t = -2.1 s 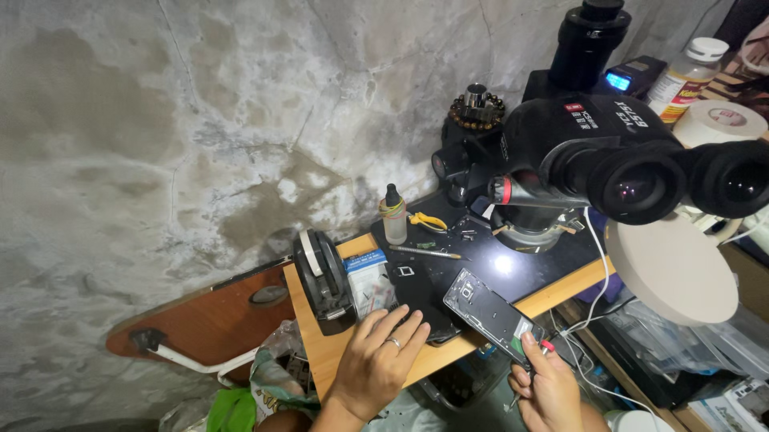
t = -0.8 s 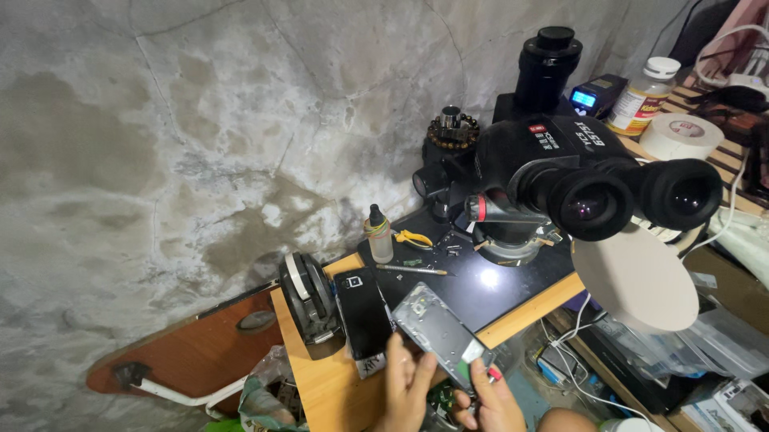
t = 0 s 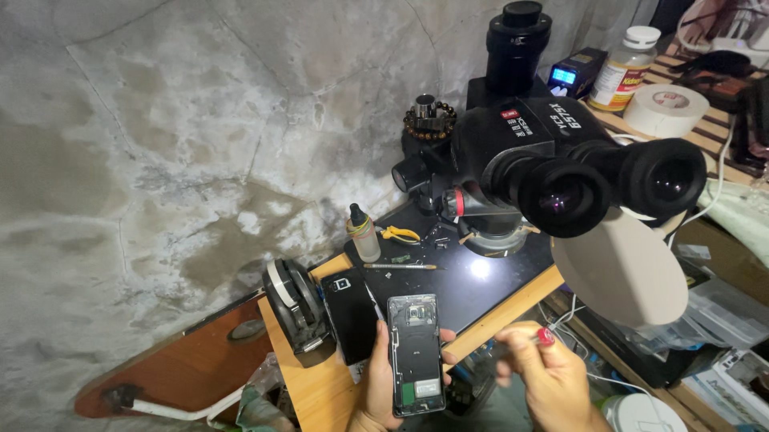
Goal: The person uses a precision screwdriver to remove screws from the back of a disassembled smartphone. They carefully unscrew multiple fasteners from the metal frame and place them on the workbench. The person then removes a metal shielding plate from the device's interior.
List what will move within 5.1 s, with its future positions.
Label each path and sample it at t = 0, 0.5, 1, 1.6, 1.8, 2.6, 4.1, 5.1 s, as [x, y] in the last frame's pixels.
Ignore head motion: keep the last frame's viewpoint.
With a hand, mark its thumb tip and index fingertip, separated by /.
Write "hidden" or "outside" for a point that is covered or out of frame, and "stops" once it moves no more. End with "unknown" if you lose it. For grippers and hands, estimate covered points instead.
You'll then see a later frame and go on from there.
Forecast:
opened smartphone with exposed interior: [416, 354] [414, 357] [416, 358] [415, 358] [416, 358] [424, 365] [426, 369] [430, 364]
precision screwdriver with red cap: [517, 344] [471, 354] [454, 349] [449, 348] [447, 348] [447, 339] [433, 312] [455, 340]
left hand: [376, 320]/[444, 329] [379, 321]/[444, 329] [384, 324]/[439, 331] [384, 324]/[439, 333] [383, 324]/[437, 333] [394, 328]/[445, 342] [378, 323]/[444, 327] [392, 327]/[434, 315]
right hand: [521, 340]/[502, 335] [462, 357]/[474, 340] [450, 356]/[458, 346] [450, 357]/[456, 350] [448, 359]/[454, 348] [442, 348]/[456, 339] [440, 339]/[426, 305] [458, 361]/[451, 332]

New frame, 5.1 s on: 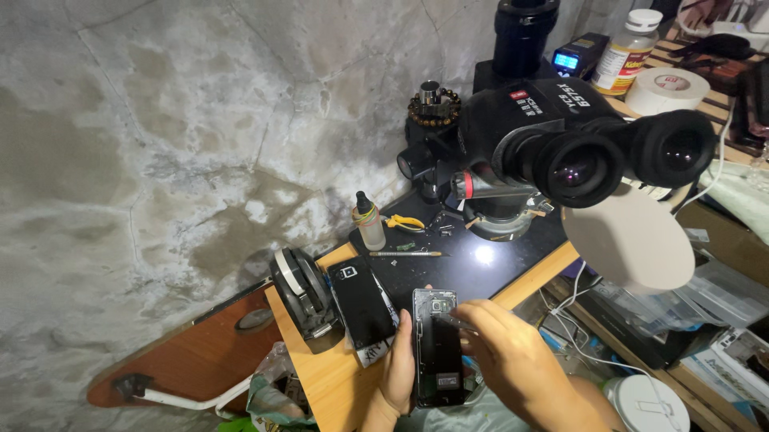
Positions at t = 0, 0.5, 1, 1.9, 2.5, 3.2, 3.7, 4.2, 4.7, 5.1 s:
opened smartphone with exposed interior: [437, 347] [436, 345] [421, 347] [419, 345] [421, 345] [421, 346] [423, 351] stops
precision screwdriver with red cap: [464, 322] [469, 326] [497, 322] [486, 326] [462, 334] [443, 331] hidden hidden hidden hidden
left hand: [399, 311]/[441, 299] [400, 311]/[434, 290] [402, 316]/[445, 317] [397, 319]/[439, 311] [384, 313]/[447, 317] [388, 317]/[424, 305] [397, 316]/[438, 328] [399, 317]/[435, 325] stops
right hand: [467, 342]/[459, 313] [461, 339]/[468, 318] [500, 323]/[498, 314] [488, 328]/[487, 320] [456, 337]/[458, 330] [438, 344]/[444, 328] [426, 340]/[422, 311] [429, 331]/[424, 313] [433, 340]/[424, 319] [437, 342]/[434, 325]

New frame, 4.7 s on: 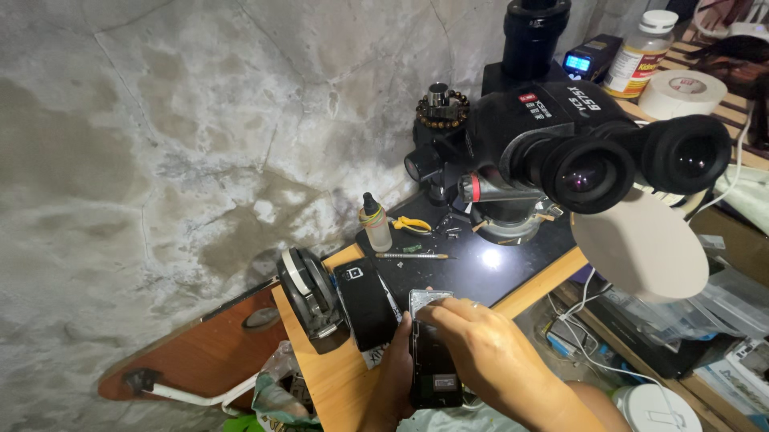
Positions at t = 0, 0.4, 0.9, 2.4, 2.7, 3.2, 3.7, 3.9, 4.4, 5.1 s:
opened smartphone with exposed interior: [433, 349] [435, 350] [429, 344] [417, 337] [420, 337] [423, 342] [423, 340] [429, 342] [432, 345] [355, 361]
precision screwdriver with red cap: hidden hidden [494, 321] [487, 339] [485, 331] [484, 323] [473, 318] [471, 315] [472, 315] hidden
left hand: [405, 316]/[437, 325] [406, 315]/[440, 323] [393, 307]/[453, 317] [374, 307]/[444, 314] [378, 306]/[443, 308] [387, 310]/[446, 315] [388, 310]/[447, 316] [396, 312]/[452, 319] [402, 312]/[459, 325] [378, 322]/[431, 329]
right hand: [441, 338]/[432, 317] [445, 341]/[442, 324] [491, 324]/[485, 317] [486, 344]/[488, 334] [488, 339]/[491, 328] [483, 330]/[487, 319] [477, 333]/[483, 321] [472, 323]/[479, 308] [484, 330]/[476, 308] [399, 344]/[402, 339]

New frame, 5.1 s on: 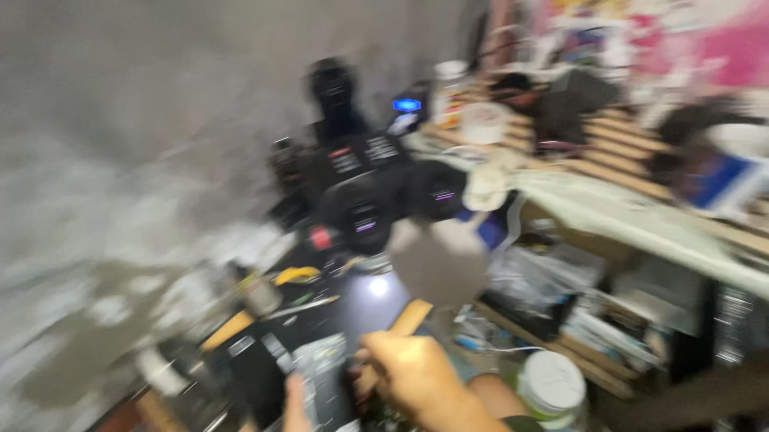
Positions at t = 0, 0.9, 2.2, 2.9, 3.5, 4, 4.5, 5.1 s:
opened smartphone with exposed interior: [327, 386] [383, 372] [403, 362] [391, 360] [394, 360] [389, 360] [383, 356] [382, 358]
precision screwdriver with red cap: hidden hidden [455, 332] [469, 334] [468, 337] [468, 337] [427, 381] [415, 383]
left hand: [347, 345]/[401, 346] [353, 340]/[405, 342] [373, 328]/[429, 336] [367, 334]/[413, 325] [374, 336]/[416, 326] [357, 333]/[411, 321] [345, 332]/[396, 314] [343, 332]/[396, 315]
right hand: [365, 364]/[368, 359] [426, 348]/[421, 329] [450, 339]/[449, 323] [471, 334]/[469, 326] [464, 336]/[462, 330] [463, 337]/[461, 330] [428, 389]/[428, 379] [422, 393]/[422, 382]

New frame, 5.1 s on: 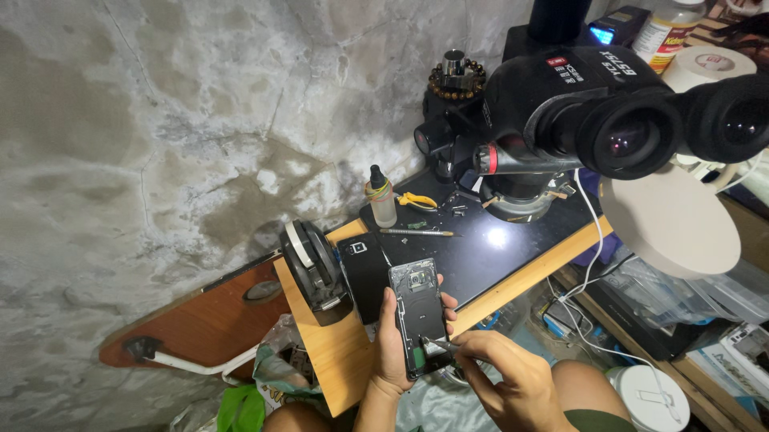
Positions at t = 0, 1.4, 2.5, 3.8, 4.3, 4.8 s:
precision screwdriver with red cap: [457, 347] [436, 339] [444, 326] [445, 327] [505, 308] [502, 307]
left hand: [384, 286]/[439, 277] [386, 287]/[444, 287] [388, 284]/[454, 291] [384, 283]/[451, 290] [404, 295]/[440, 277] [414, 298]/[446, 281]
right hand: [462, 358]/[465, 347] [446, 352]/[444, 334] [456, 340]/[456, 324] [459, 341]/[457, 327] [511, 310]/[505, 300] [507, 305]/[499, 302]

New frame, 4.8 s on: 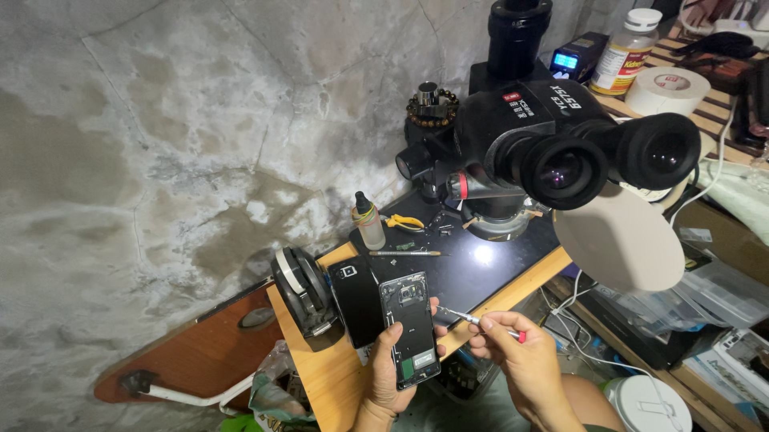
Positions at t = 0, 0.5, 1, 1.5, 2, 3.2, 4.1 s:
precision screwdriver with red cap: [485, 324] [486, 328] [482, 326] [464, 346] [442, 359] [418, 354] [411, 354]
left hand: [396, 321]/[429, 302] [400, 321]/[434, 306] [401, 320]/[437, 304] [364, 310]/[416, 297] stops
right hand: [489, 321]/[482, 319] [489, 322]/[482, 324] [486, 322]/[479, 325] [466, 349]/[463, 343] [437, 369]/[439, 355] [425, 369]/[424, 354] [429, 373]/[418, 350]

